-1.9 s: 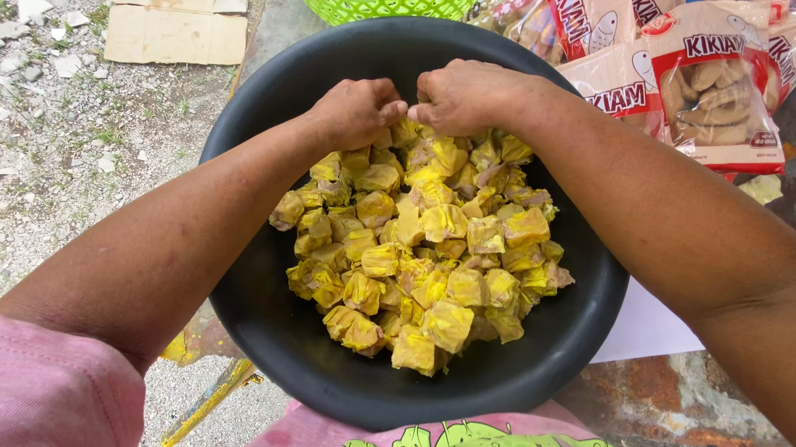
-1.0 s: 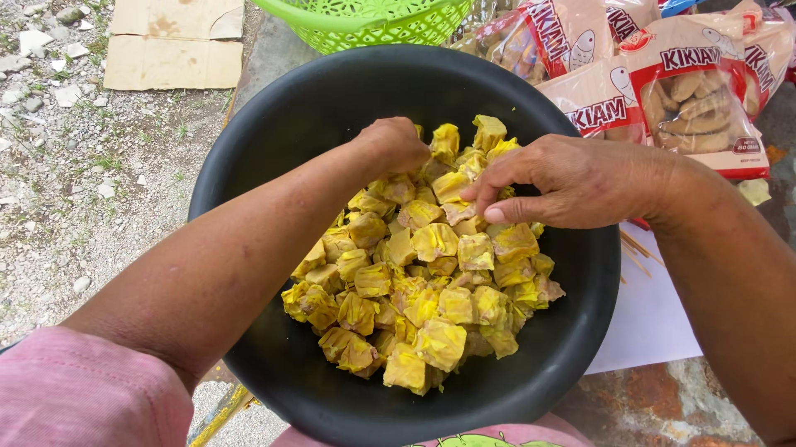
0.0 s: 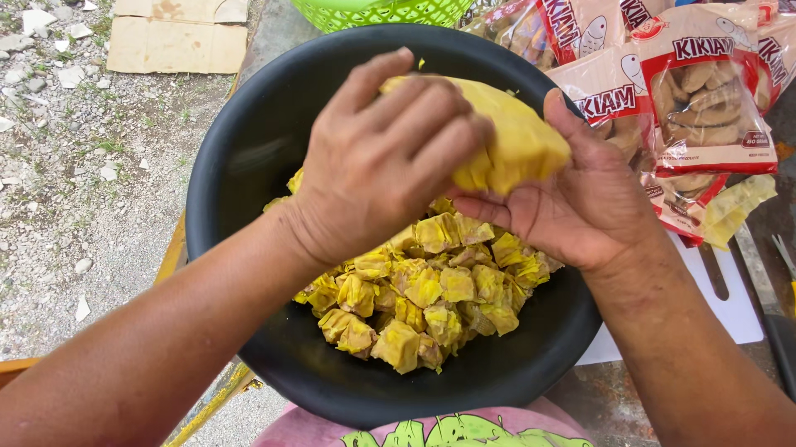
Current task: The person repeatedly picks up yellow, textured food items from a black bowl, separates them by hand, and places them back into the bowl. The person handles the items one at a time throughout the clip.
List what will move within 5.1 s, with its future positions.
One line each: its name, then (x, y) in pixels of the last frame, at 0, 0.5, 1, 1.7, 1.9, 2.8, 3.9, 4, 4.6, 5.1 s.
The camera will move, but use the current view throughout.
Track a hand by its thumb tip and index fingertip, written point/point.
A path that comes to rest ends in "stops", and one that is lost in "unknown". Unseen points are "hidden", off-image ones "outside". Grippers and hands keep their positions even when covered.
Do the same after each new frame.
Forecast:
block of stuck-together yellow dumplings: (491, 134) (483, 177) (465, 203) (464, 197) (465, 198) (472, 189) (510, 165) (529, 160) (498, 208) (495, 209)
strip of yellow dumplings: hidden hidden hidden hidden hidden hidden (396, 155) (390, 156) (407, 163) (421, 169)
left hand: (456, 166)/(474, 127) (431, 130)/(438, 130) (414, 139)/(462, 151) (374, 123)/(446, 143) (371, 129)/(440, 141) (451, 124)/(450, 165) (353, 96)/(408, 104) (334, 94)/(385, 90) (465, 174)/(473, 128) (423, 149)/(429, 113)
right hand: (550, 110)/(483, 127) (532, 174)/(490, 143) (529, 143)/(476, 144) (545, 130)/(485, 132) (540, 133)/(477, 133) (528, 137)/(496, 168) (591, 117)/(528, 111) (612, 119)/(548, 106) (492, 200)/(463, 184) (492, 204)/(478, 159)

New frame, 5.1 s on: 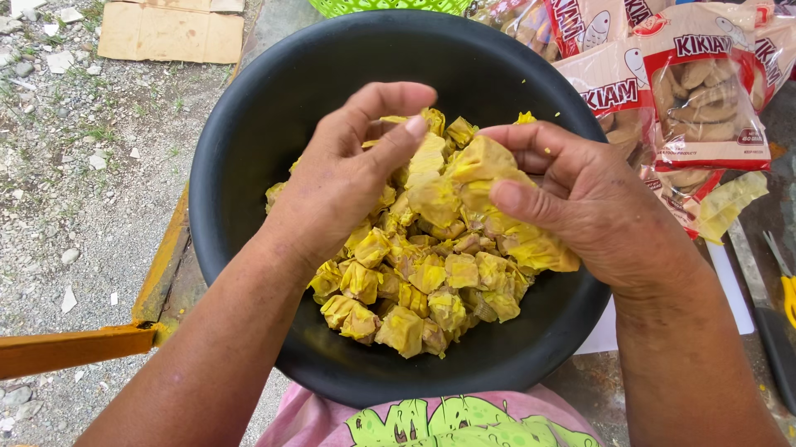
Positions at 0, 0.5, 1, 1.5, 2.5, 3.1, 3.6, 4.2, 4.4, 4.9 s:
block of stuck-together yellow dumplings: (498, 199) (494, 189) (491, 177) (491, 169) (477, 194) (483, 160) (486, 171) (489, 166) (490, 174) (484, 157)
left hand: (425, 138)/(431, 103) (457, 165)/(474, 142) (470, 203)/(468, 147) (449, 174)/(462, 113) (463, 170)/(469, 154) (384, 112)/(430, 110) (462, 170)/(459, 147) (457, 176)/(468, 152) (440, 160)/(469, 148) (428, 167)/(449, 122)
right hand: (495, 193)/(480, 150) (494, 218)/(496, 151) (488, 202)/(503, 151) (495, 196)/(502, 133) (487, 221)/(495, 149) (518, 166)/(506, 117) (477, 210)/(488, 137) (499, 197)/(496, 147) (523, 188)/(500, 145) (548, 144)/(534, 111)

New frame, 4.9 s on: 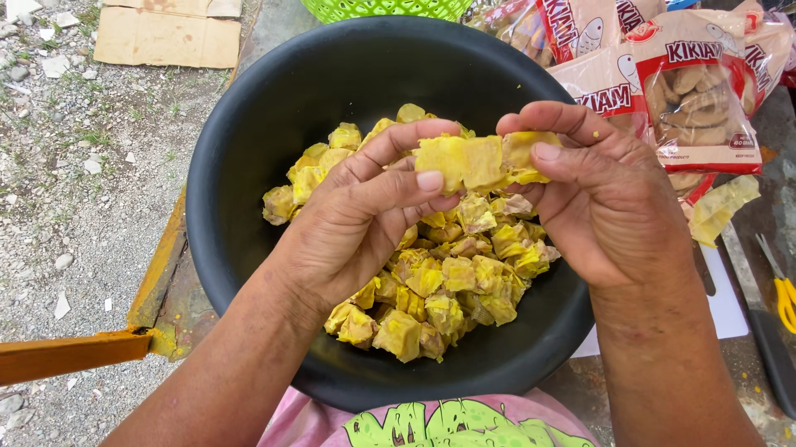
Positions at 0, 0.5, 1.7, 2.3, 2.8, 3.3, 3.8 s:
strip of yellow dumplings: hidden hidden (430, 164) (430, 188) (444, 196) (438, 191) (450, 200)
left hand: (430, 172)/(451, 127) (446, 178)/(450, 145) (464, 208)/(411, 158) (399, 201)/(402, 170) (446, 250)/(439, 181) (454, 246)/(440, 175) (473, 255)/(431, 176)
right hand: (548, 149)/(534, 117) (487, 195)/(487, 149) (517, 168)/(504, 179) (506, 197)/(489, 148) (493, 228)/(476, 173) (562, 174)/(510, 143) (488, 229)/(467, 163)

